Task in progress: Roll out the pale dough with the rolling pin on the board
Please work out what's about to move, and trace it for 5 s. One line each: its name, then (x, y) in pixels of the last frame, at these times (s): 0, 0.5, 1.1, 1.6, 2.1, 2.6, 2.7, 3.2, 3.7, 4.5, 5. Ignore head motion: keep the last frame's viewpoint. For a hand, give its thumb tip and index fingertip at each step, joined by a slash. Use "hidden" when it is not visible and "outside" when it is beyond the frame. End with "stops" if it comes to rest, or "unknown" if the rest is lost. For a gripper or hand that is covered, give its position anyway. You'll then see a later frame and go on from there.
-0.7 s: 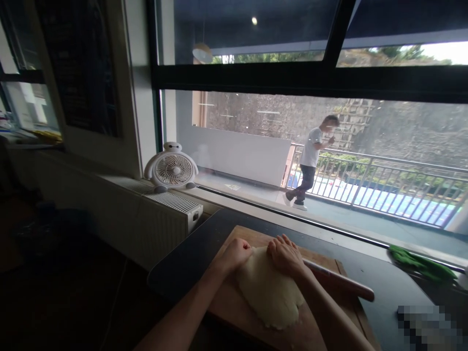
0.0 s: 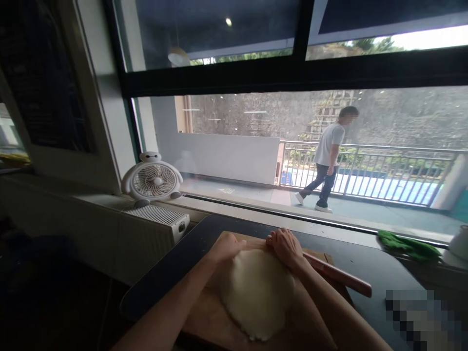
pale flattened dough: (257, 292) (261, 285) (252, 298) (252, 291) (253, 278) (251, 279) (243, 283) (249, 291) (257, 288) (257, 294) (255, 293)
wooden rolling pin: (316, 263) (340, 276) (296, 272) (293, 258) (293, 251) (296, 264) (283, 270) (298, 266) (310, 267) (295, 266) (300, 272)
left hand: (247, 245)/(238, 255) (247, 249)/(244, 259) (229, 260)/(227, 245) (226, 259)/(226, 244) (223, 259)/(225, 246) (221, 261)/(224, 246) (221, 262)/(224, 247) (251, 249)/(245, 254) (239, 259)/(242, 258) (228, 263)/(230, 246) (229, 254)/(228, 241)
right hand: (273, 231)/(276, 238) (288, 236)/(290, 253) (249, 247)/(250, 240) (245, 238)/(245, 237) (242, 232)/(244, 232) (253, 225)/(258, 224) (246, 232)/(249, 227) (277, 255)/(280, 257) (289, 253)/(293, 265) (251, 238)/(260, 238) (256, 232)/(267, 234)

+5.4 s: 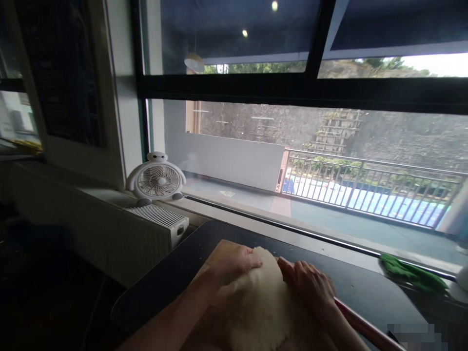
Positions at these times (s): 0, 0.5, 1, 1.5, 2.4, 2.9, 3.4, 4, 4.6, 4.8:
pale flattened dough: (257, 300) (249, 311) (250, 310) (251, 308) (246, 317) (249, 317) (247, 321) (248, 311) (250, 306) (248, 311)
wooden rolling pin: (337, 304) (300, 291) (294, 288) (296, 288) (285, 287) (277, 275) (283, 286) (283, 277) (314, 295) (310, 295)
left hand: (263, 262)/(261, 265) (229, 263)/(227, 250) (224, 266)/(227, 251) (221, 265)/(226, 251) (221, 268)/(224, 253) (214, 268)/(220, 254) (217, 267)/(222, 256) (219, 270)/(224, 257) (238, 259)/(240, 264) (226, 272)/(229, 262)
right hand: (293, 267)/(298, 277) (260, 253)/(261, 262) (248, 252)/(254, 252) (246, 254)/(252, 255) (246, 267)/(246, 266) (240, 261)/(246, 248) (241, 265)/(245, 254) (248, 250)/(251, 247) (289, 267)/(291, 279) (270, 263)/(272, 274)

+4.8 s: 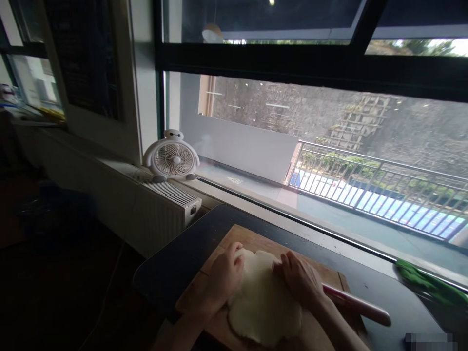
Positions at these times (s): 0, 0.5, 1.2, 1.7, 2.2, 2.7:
pale flattened dough: (263, 297) (263, 300) (264, 302) (263, 304) (264, 299) (266, 313)
wooden rolling pin: (328, 292) (323, 289) (318, 286) (308, 272) (313, 275) (298, 275)
left hand: (241, 257)/(244, 248) (238, 258)/(242, 245) (237, 262)/(241, 246) (238, 262)/(242, 245) (235, 259)/(240, 245) (275, 245)/(270, 237)
right hand: (286, 255)/(286, 266) (271, 250)/(270, 243) (271, 243)/(272, 256) (265, 235)/(266, 248) (297, 255)/(298, 269) (294, 262)/(293, 270)

